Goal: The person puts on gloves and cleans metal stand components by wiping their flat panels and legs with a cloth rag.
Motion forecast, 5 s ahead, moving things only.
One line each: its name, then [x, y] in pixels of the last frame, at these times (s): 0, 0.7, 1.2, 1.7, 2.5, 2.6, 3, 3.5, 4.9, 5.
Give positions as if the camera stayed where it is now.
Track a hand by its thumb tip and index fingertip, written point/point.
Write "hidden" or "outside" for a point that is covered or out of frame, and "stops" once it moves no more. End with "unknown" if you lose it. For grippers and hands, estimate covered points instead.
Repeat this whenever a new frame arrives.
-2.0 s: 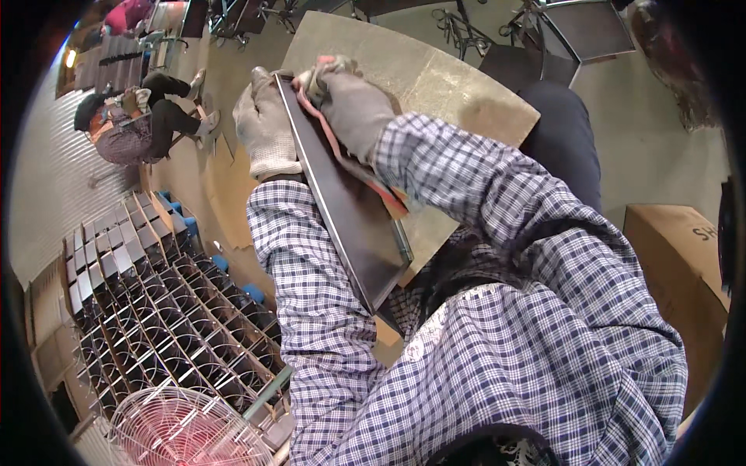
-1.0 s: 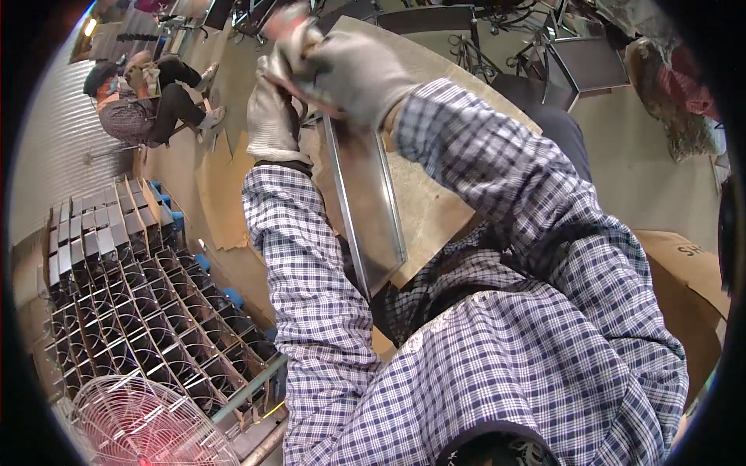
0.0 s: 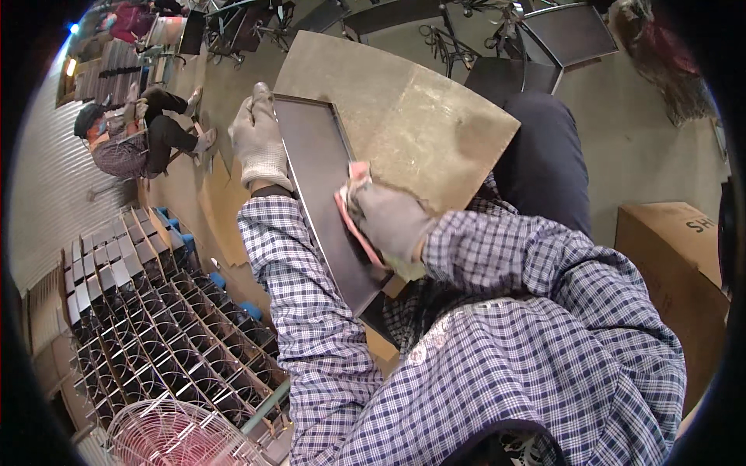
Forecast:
metal stand with flat panel and bow-tipped legs: [326, 204] [333, 209] [327, 202] [333, 217] [320, 209] [316, 219] [317, 248] [284, 321] [345, 297] [347, 295]
multicolored cloth rag: [353, 204] [345, 173] [350, 201] [348, 152] [394, 246] [396, 230] [431, 172] [434, 157] [437, 172] [434, 175]
left hand: [256, 84]/[267, 102] [261, 80]/[270, 95] [258, 83]/[272, 106] [265, 78]/[278, 94] [239, 89]/[239, 82] [226, 104]/[227, 95] [292, 261]/[303, 245] [266, 295]/[296, 274] [368, 269]/[369, 269] [375, 273]/[375, 273]
right hand: [357, 219]/[358, 207] [355, 182]/[353, 172] [360, 212]/[360, 198] [307, 99]/[318, 96] [393, 249]/[392, 229] [398, 238]/[395, 217] [425, 143]/[419, 139] [424, 137]/[413, 130] [423, 154]/[422, 149] [422, 157]/[420, 151]

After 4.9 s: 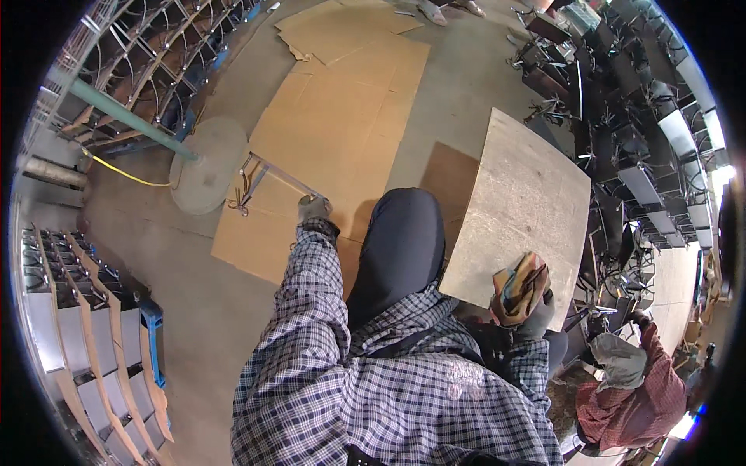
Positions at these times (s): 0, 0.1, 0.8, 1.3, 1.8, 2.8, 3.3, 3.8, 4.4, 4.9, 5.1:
metal stand with flat panel and bow-tipped legs: [283, 181] [284, 182] [285, 181] [295, 165] [305, 173] stops
metal stand with flat panel and bow-tipped legs: [563, 313] [563, 313] [563, 313] [563, 313] [563, 313] [533, 307] [531, 302] [566, 322] [572, 301] [531, 264] [516, 260]
multicolored cloth rag: [520, 289] [520, 288] [520, 290] [519, 290] [505, 275] [569, 318] [572, 308] [604, 342] [634, 336] [618, 270] [592, 305]
left hand: [323, 202]/[322, 203] [317, 209]/[315, 209] [329, 212]/[325, 218] [340, 184]/[333, 179] [305, 180]/[304, 183] [508, 271]/[515, 247] [508, 272]/[514, 248] [512, 272]/[516, 248] [544, 226]/[540, 206] [468, 208]/[472, 207] [461, 215]/[464, 216]
right hand: [538, 281]/[533, 276] [537, 281]/[533, 275] [537, 283]/[534, 272] [527, 283]/[533, 268] [513, 277]/[514, 274] [576, 322]/[577, 324] [571, 307]/[574, 308] [605, 338]/[604, 340] [628, 375]/[631, 353] [611, 287]/[619, 281] [606, 312]/[608, 305]

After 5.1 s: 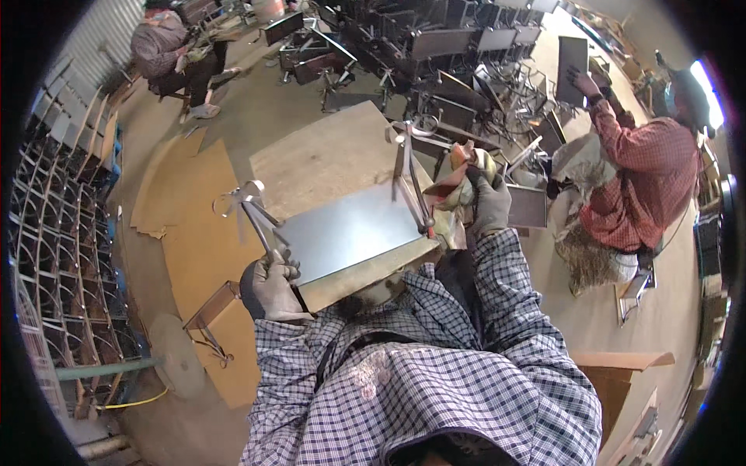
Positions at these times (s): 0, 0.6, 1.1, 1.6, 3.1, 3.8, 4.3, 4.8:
multicolored cloth rag: [457, 181] [479, 213] [417, 233] [423, 211] [411, 213] [425, 235] [417, 259] [412, 248]
left hand: [276, 252]/[282, 249] [266, 264]/[263, 258] [420, 294]/[402, 239] [364, 244]/[367, 238] [391, 196]/[388, 197] [420, 137]/[439, 148] [419, 144]/[433, 152] [419, 153]/[431, 163]
right hand: [475, 169]/[474, 161] [538, 197]/[510, 186] [472, 206]/[434, 192] [496, 213]/[497, 203] [422, 214]/[416, 201] [416, 223]/[421, 206] [415, 226]/[417, 210] [413, 219]/[420, 206]

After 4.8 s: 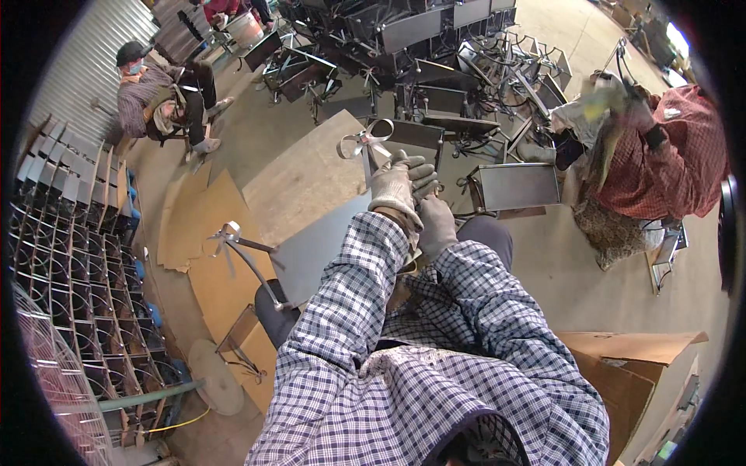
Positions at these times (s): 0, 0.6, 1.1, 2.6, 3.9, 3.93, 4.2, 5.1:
metal stand with flat panel and bow-tipped legs: [333, 246] [335, 245] [333, 245] [327, 244] [317, 264] stops
multicolored cloth rag: [413, 250] [413, 250] [415, 243] [402, 216] [405, 257] [404, 255] [410, 207] [419, 241]
left hand: [397, 153]/[414, 160] [371, 141]/[389, 139] [381, 147]/[408, 152] [375, 178]/[380, 197] [361, 233]/[349, 215] [361, 233]/[350, 215] [362, 235]/[349, 215] [373, 234]/[358, 219]
right hand: [409, 220]/[415, 205] [411, 216]/[410, 209] [411, 225]/[410, 213] [412, 217]/[407, 204] [410, 268]/[410, 252] [408, 266]/[408, 251] [399, 206]/[398, 187] [421, 213]/[406, 205]

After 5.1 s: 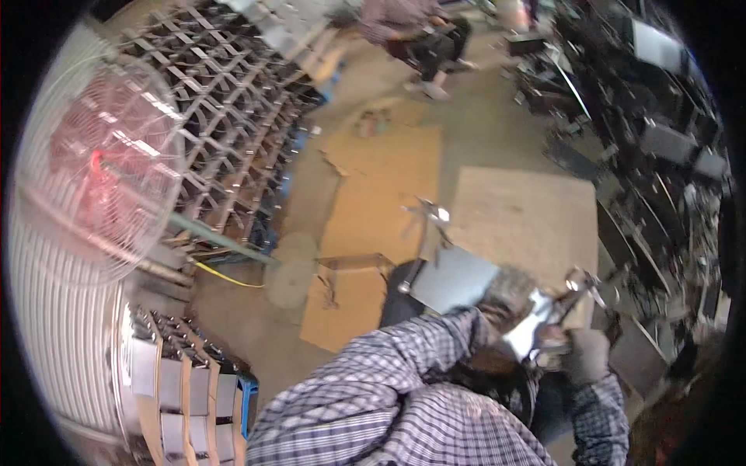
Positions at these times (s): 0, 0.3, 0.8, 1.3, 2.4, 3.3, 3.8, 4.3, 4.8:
multicolored cloth rag: [551, 344] [552, 338] [559, 322] [565, 312] [549, 353] [584, 319] [603, 296] [604, 290] [606, 290]
right hand: [573, 325]/[570, 307] [561, 327]/[563, 323] [566, 318]/[569, 316] [588, 301]/[580, 300] [564, 329]/[559, 339] [585, 308]/[591, 291] [605, 288]/[606, 289] [607, 284]/[602, 287] [604, 287]/[606, 283]

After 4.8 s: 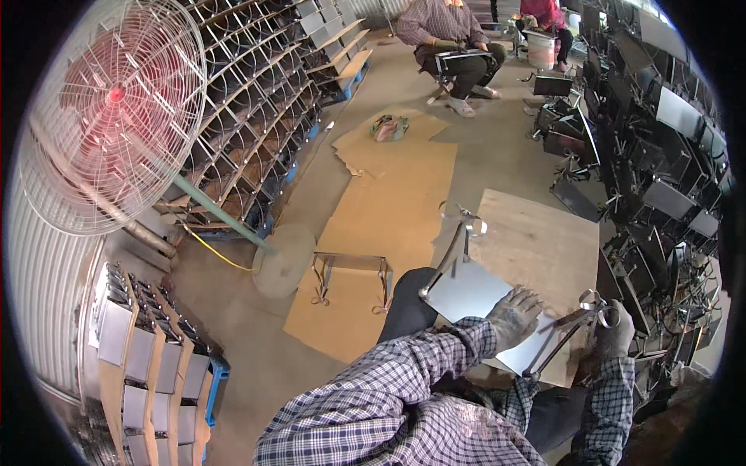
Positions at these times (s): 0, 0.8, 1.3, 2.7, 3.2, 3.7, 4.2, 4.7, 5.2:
metal stand with flat panel and bow-tipped legs: [481, 301] [481, 307] [496, 312] [494, 300] [498, 306] [496, 308] [494, 297] [509, 329] [502, 319]
multicolored cloth rag: [600, 320] [526, 389] [534, 356] [530, 335] [519, 355] [512, 363] [517, 338] [500, 339] [501, 327]
left hand: [534, 323]/[540, 303] [533, 316]/[537, 298] [541, 364]/[530, 361] [532, 322]/[535, 319] [528, 345]/[534, 332] [532, 346]/[538, 336] [530, 325]/[534, 313] [544, 306]/[542, 295] [543, 310]/[540, 299]
right hand: [599, 317]/[601, 314] [522, 393]/[532, 367] [490, 368]/[507, 359] [508, 365]/[518, 357] [516, 365]/[519, 365] [516, 367]/[518, 370] [509, 370]/[515, 369] [521, 365]/[519, 367] [515, 361]/[514, 362]

